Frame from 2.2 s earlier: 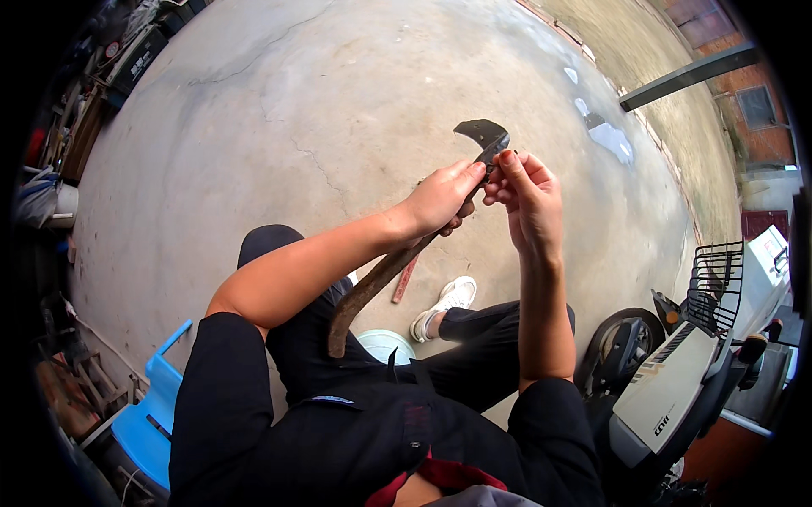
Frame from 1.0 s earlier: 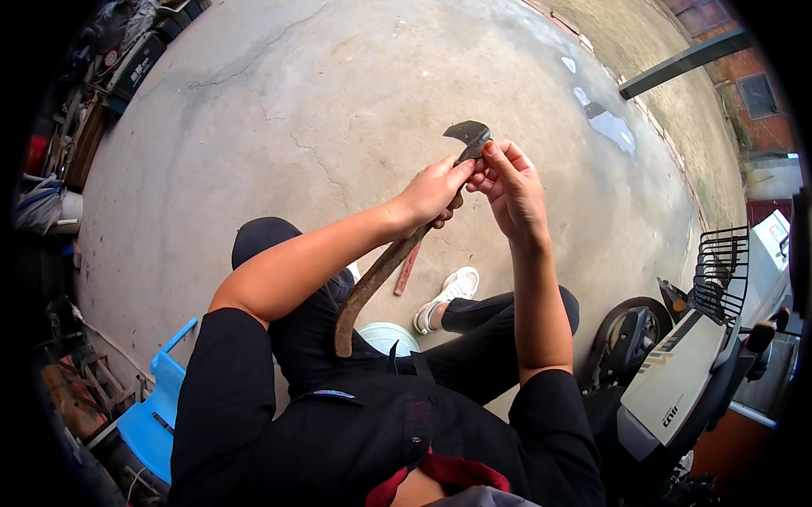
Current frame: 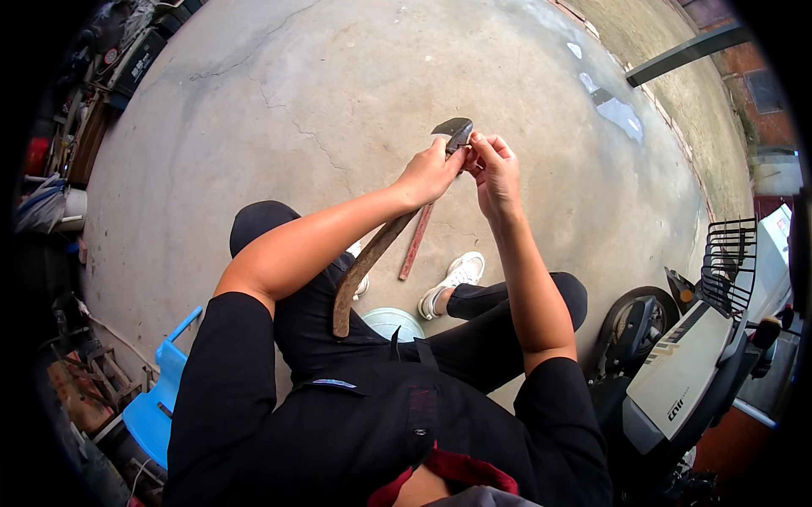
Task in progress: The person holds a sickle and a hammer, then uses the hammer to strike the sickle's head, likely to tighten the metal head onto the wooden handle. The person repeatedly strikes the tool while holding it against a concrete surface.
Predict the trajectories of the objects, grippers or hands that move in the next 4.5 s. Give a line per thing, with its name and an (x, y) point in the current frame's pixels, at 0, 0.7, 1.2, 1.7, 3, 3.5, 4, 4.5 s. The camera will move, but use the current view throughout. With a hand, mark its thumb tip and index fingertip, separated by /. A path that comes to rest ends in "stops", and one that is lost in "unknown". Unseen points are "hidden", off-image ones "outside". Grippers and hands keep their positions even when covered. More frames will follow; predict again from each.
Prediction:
sickle with wooden handle: (401, 221) (392, 218) (386, 143) (414, 95) hidden hidden hidden hidden
claw hammer with reddish handle: (420, 229) (420, 229) (428, 208) (434, 207) hidden hidden hidden outside
left hand: (464, 149)/(446, 160) (458, 140)/(443, 150) (411, 80)/(411, 109) (427, 89)/(418, 105) unknown
right hand: (477, 133)/(477, 145) (508, 132)/(489, 141) (402, 247)/(420, 247) (415, 241)/(426, 244) (670, 80)/(663, 101) unknown

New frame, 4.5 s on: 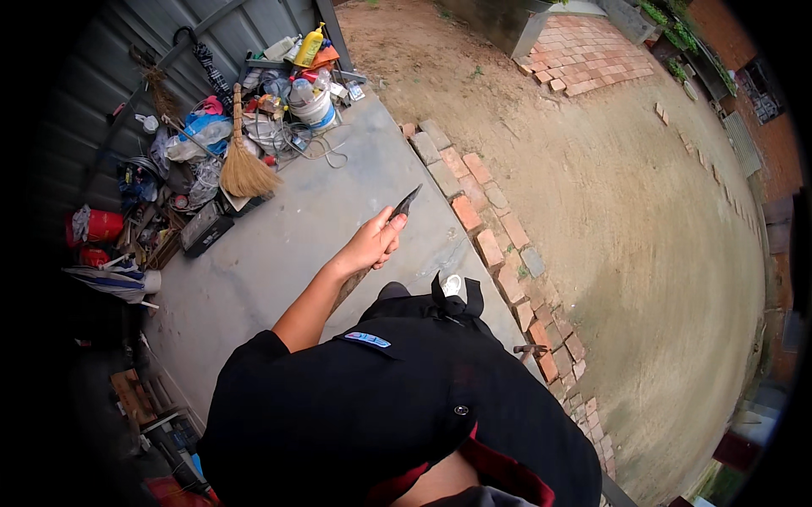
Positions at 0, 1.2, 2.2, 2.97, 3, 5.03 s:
sickle with wooden handle: (374, 251) (428, 25) outside outside outside outside
claw hammer with reddish handle: (525, 356) (553, 151) (525, 33) outside outside outside
left hand: (404, 215)/(402, 228) (442, 4)/(441, 14) outside outside outside outside
right hand: (508, 365)/(504, 374) (539, 174)/(538, 181) (517, 49)/(519, 55) outside outside outside

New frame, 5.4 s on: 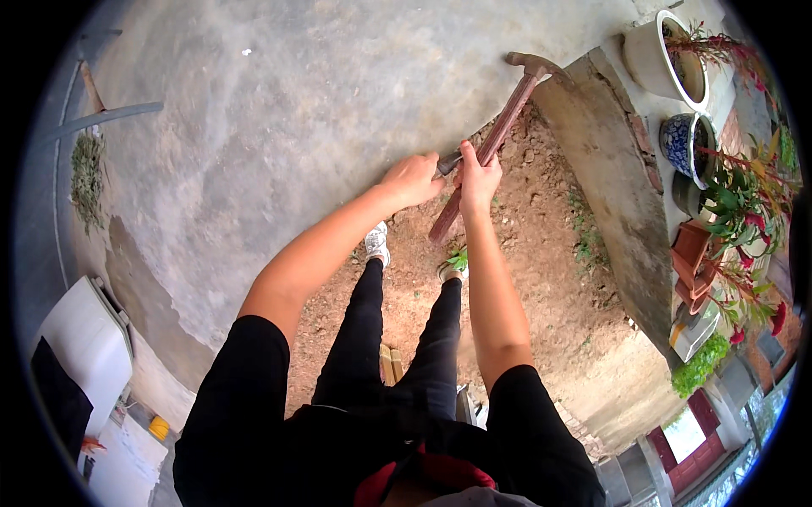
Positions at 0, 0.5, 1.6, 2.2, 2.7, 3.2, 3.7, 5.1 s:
sickle with wooden handle: (443, 166) (437, 160) (376, 194) stops
claw hammer with reddish handle: (494, 139) (484, 141) (502, 228) (496, 233) (497, 238) (487, 245) (489, 236) (489, 236)
left hand: (440, 182)/(431, 165) (431, 175)/(424, 161) (433, 175)/(423, 158) (436, 173)/(427, 159) (436, 173)/(445, 153) (437, 175)/(442, 153) (438, 174)/(443, 152) (437, 176)/(450, 160)
right hand: (467, 141)/(471, 154) (465, 137)/(467, 146) (489, 266)/(492, 271) (489, 268)/(493, 272) (489, 268)/(490, 276) (479, 282)/(482, 287) (479, 270)/(484, 272) (483, 273)/(488, 275)

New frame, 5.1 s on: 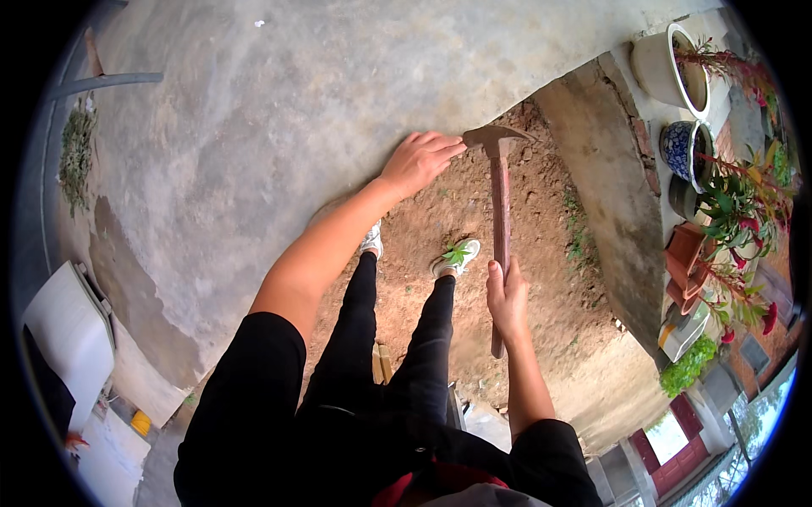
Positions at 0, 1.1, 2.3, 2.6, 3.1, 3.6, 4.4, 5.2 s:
claw hammer with reddish handle: (500, 226) (509, 223) (519, 231) (499, 225) (493, 225) (500, 231) (487, 228) (516, 181)
right hand: (493, 262)/(497, 266) (496, 261)/(496, 268) (506, 265)/(500, 270) (494, 261)/(493, 269) (491, 260)/(495, 266) (490, 267)/(489, 275) (479, 267)/(485, 270) (498, 205)/(506, 210)

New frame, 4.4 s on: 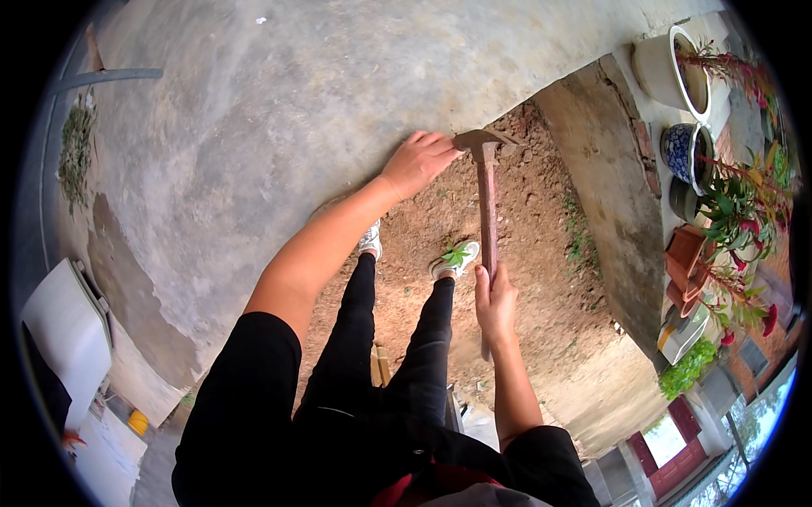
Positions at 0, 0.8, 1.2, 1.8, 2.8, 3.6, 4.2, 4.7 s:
sickle with wooden handle: (384, 175) (384, 176) (386, 175) (388, 174) (255, 141) (255, 133) stops
claw hammer with reddish handle: (488, 228) (518, 181) (485, 51) (485, 61) (485, 61) (477, 49) (498, 155) (471, 205)
small bent metal nail: hidden (457, 134) (457, 134) hidden (432, 130) (427, 123) stops
left hand: (448, 162)/(462, 149) (447, 160)/(452, 149) (446, 161)/(443, 141) (454, 160)/(449, 143) (265, 97)/(258, 91) (418, 127)/(416, 124) stops
right hand: (480, 268)/(487, 271) (500, 205)/(508, 210) (484, 79)/(505, 81) (460, 125)/(464, 126) (446, 129)/(442, 130) (495, 118)/(513, 106) (478, 200)/(478, 209) (467, 276)/(476, 275)

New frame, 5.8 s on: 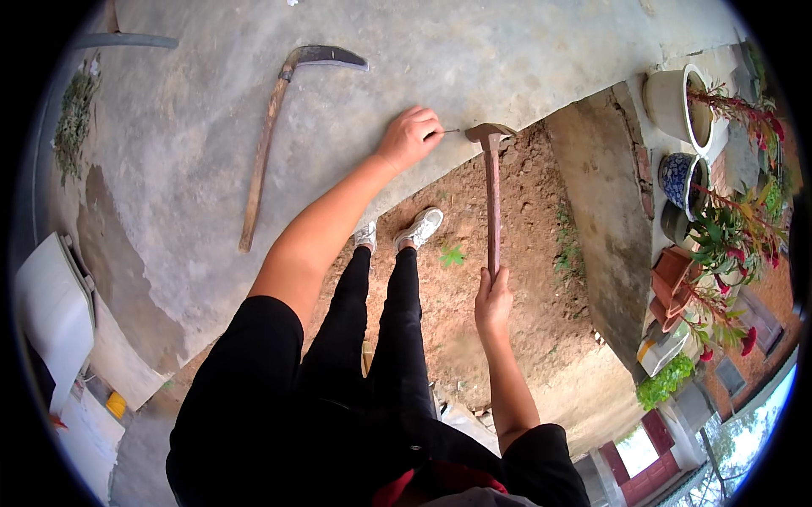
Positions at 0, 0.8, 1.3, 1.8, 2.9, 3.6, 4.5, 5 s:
claw hammer with reddish handle: (494, 212) (481, 205) (477, 208) (479, 199) (491, 205) (489, 194) (483, 164) (479, 190)
small bent metal nail: (449, 131) (443, 130) (441, 134) (440, 128) (451, 133) (450, 135) (461, 142) (446, 128)
right hand: (485, 271)/(492, 273) (481, 271)/(489, 272) (477, 269)/(484, 270) (477, 270)/(485, 269) (484, 270)/(488, 272) (479, 256)/(487, 258) (470, 145)/(469, 153) (474, 183)/(472, 193)

